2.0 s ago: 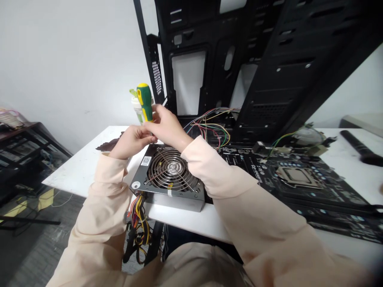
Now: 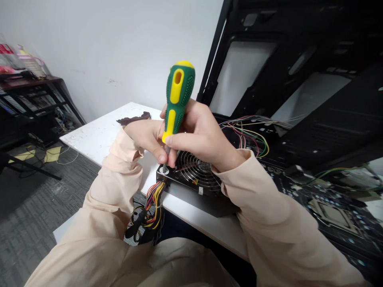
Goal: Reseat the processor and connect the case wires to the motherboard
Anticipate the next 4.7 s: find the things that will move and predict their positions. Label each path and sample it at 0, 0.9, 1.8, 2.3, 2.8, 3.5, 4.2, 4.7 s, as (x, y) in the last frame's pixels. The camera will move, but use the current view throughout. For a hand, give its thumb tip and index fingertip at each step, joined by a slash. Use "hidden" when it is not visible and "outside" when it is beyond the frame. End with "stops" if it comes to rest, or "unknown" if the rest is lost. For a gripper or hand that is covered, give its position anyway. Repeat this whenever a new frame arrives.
green and yellow screwdriver: (175, 108) (177, 112) (154, 116) (169, 114) (169, 112) (170, 109) (164, 113) (155, 124)
left hand: (163, 170)/(169, 166) (165, 175)/(170, 167) (174, 166)/(164, 162) (167, 164)/(171, 166) (169, 161)/(160, 167) (175, 163)/(162, 161) (173, 163)/(170, 160) (170, 164)/(172, 166)
right hand: (166, 137)/(163, 119) (167, 141)/(156, 125) (152, 149)/(150, 136) (164, 151)/(142, 121) (150, 148)/(152, 129) (148, 142)/(156, 116) (155, 146)/(153, 122) (173, 157)/(148, 114)

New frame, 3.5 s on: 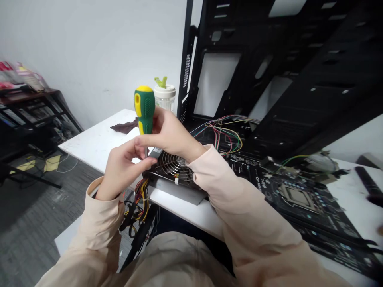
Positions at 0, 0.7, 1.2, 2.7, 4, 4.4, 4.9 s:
green and yellow screwdriver: (145, 117) (140, 120) (133, 129) (136, 124) (134, 122) (133, 122) (127, 124)
left hand: (155, 159)/(144, 159) (152, 160)/(151, 157) (149, 160)/(153, 163) (151, 158)/(156, 159) (151, 159)/(146, 164) (149, 159)/(149, 165) (146, 160)/(151, 163)
right hand: (125, 143)/(134, 123) (132, 146)/(132, 128) (143, 152)/(125, 122) (140, 149)/(124, 127) (140, 151)/(137, 133) (141, 149)/(136, 132) (140, 151)/(130, 131)

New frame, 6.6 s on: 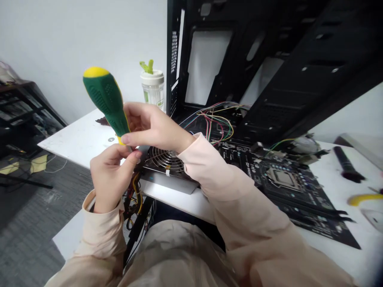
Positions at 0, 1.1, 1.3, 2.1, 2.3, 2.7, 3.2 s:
green and yellow screwdriver: (113, 110) (121, 109) (114, 109) (113, 111) (114, 108) (120, 108) (107, 110)
left hand: (138, 151)/(135, 158) (138, 151)/(143, 151) (136, 148)/(133, 148) (133, 150)/(139, 154) (134, 148)/(140, 152) (133, 148)/(141, 152) (134, 147)/(134, 152)
right hand: (119, 143)/(116, 125) (122, 144)/(109, 128) (118, 147)/(108, 130) (117, 140)/(112, 131) (117, 139)/(108, 127) (125, 137)/(105, 119) (117, 146)/(109, 128)

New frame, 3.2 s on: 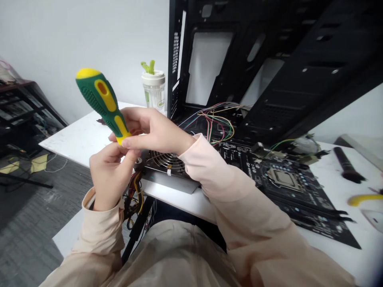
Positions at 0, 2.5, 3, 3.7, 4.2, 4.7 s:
green and yellow screwdriver: (109, 110) outside (374, 161) outside outside outside
yellow-handled pliers: (366, 199) (366, 199) (366, 199) outside outside (358, 186)
power supply with fan grille: (169, 165) hidden (150, 134) stops
right hand: (120, 145)/(111, 128) outside (372, 170)/(376, 170) outside outside (355, 184)/(345, 171)

